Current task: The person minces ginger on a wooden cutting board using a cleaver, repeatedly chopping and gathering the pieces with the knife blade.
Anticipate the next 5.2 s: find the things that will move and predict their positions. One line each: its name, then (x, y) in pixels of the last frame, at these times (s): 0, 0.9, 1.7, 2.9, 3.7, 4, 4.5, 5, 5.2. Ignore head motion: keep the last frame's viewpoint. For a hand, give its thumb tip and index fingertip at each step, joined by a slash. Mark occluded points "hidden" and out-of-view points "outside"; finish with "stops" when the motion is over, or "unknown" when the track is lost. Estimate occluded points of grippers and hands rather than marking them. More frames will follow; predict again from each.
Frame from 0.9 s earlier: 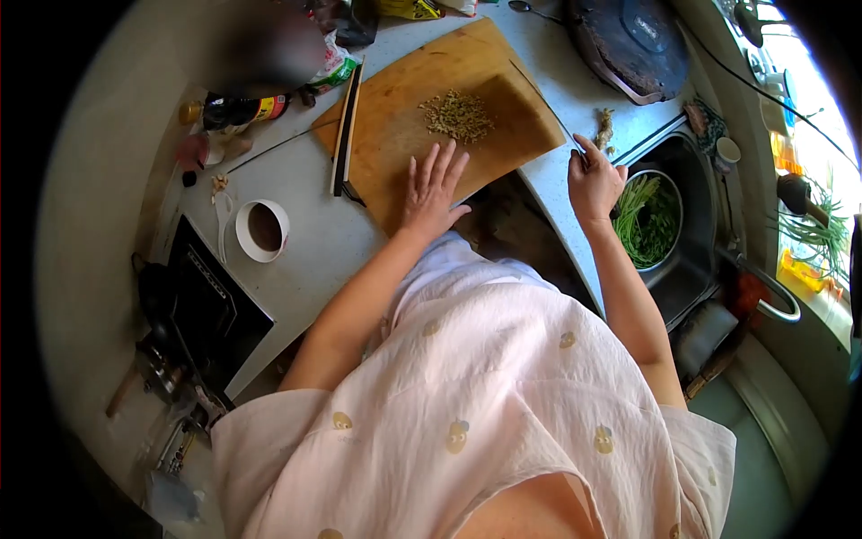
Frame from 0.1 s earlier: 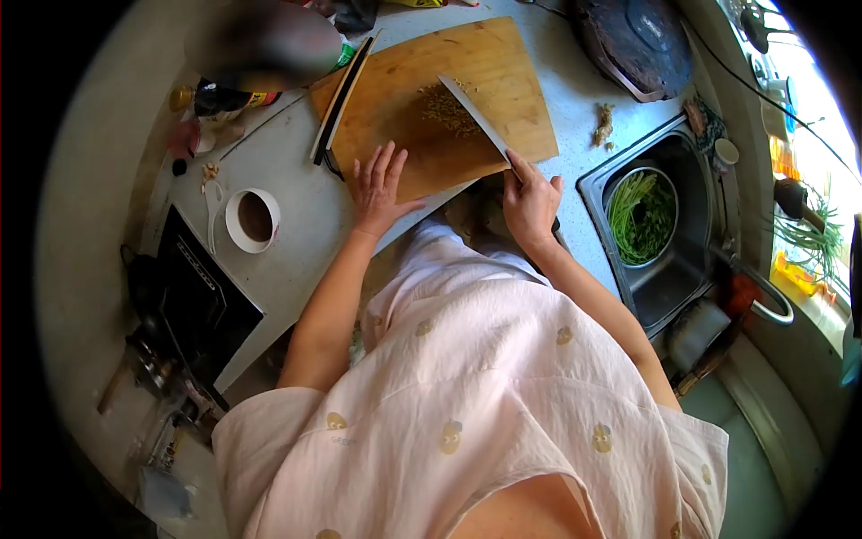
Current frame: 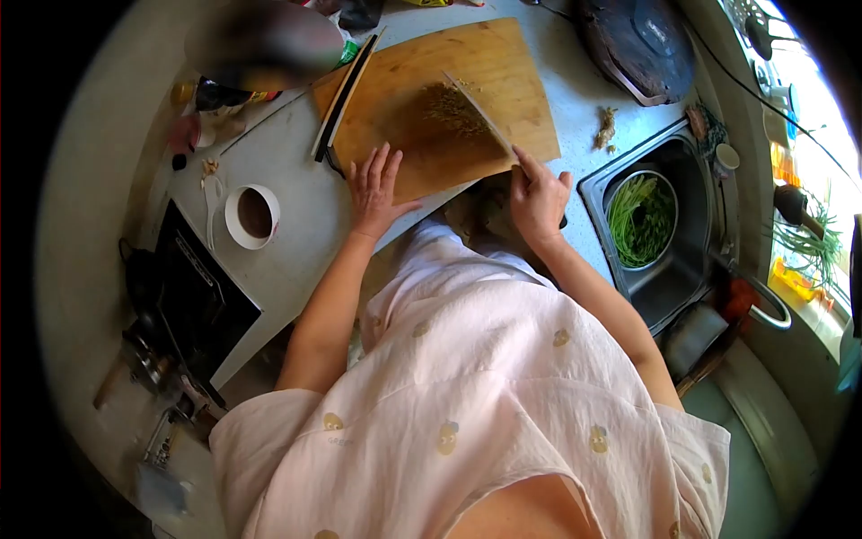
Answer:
steel cleaver with black handle: (485, 119) (450, 77) (451, 63) (472, 137) (538, 128) (534, 125) (554, 150) (549, 169) (568, 137)
pile of minced ginger: (455, 108) (456, 117) (468, 124) (489, 118) (485, 122) stops
left hand: (419, 203)/(400, 152) (389, 239)/(347, 211) (389, 251)/(344, 225) (404, 239)/(360, 210) (503, 157)/(477, 116) (511, 199)/(515, 153) (482, 140)/(481, 118) (517, 156)/(520, 126) (459, 125)/(455, 125)
right hand: (521, 170)/(515, 152) (500, 73)/(490, 68) (497, 55)/(487, 52) (504, 166)/(505, 164) (555, 165)/(550, 170) (553, 160)/(562, 171) (577, 197)/(572, 195) (593, 189)/(591, 192) (615, 174)/(616, 172)

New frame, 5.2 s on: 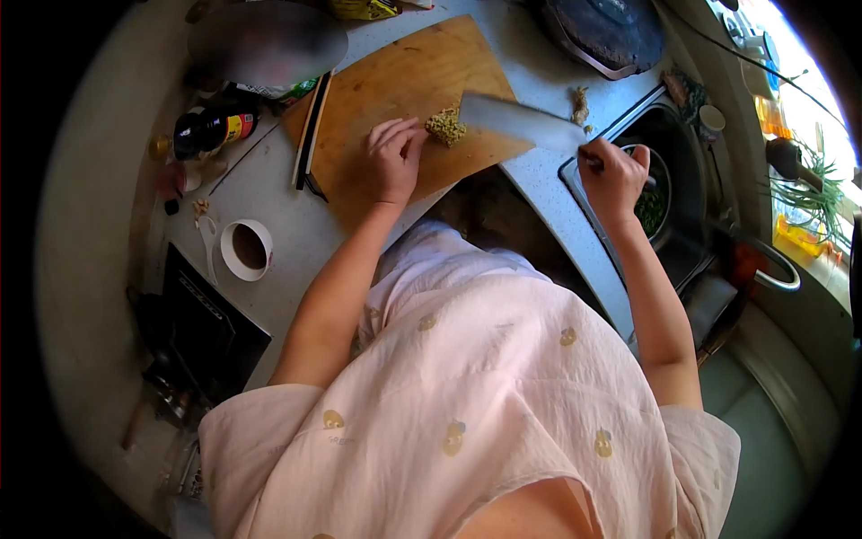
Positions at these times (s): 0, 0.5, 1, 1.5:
steel cleaver with black handle: (532, 127) (459, 63) stops
left hand: (423, 133)/(420, 134) (473, 198)/(481, 160) (444, 139)/(442, 138) (449, 133)/(449, 106)
right hand: (587, 156)/(587, 154) (507, 98)/(480, 66) (469, 121)/(462, 103) (501, 139)/(507, 130)

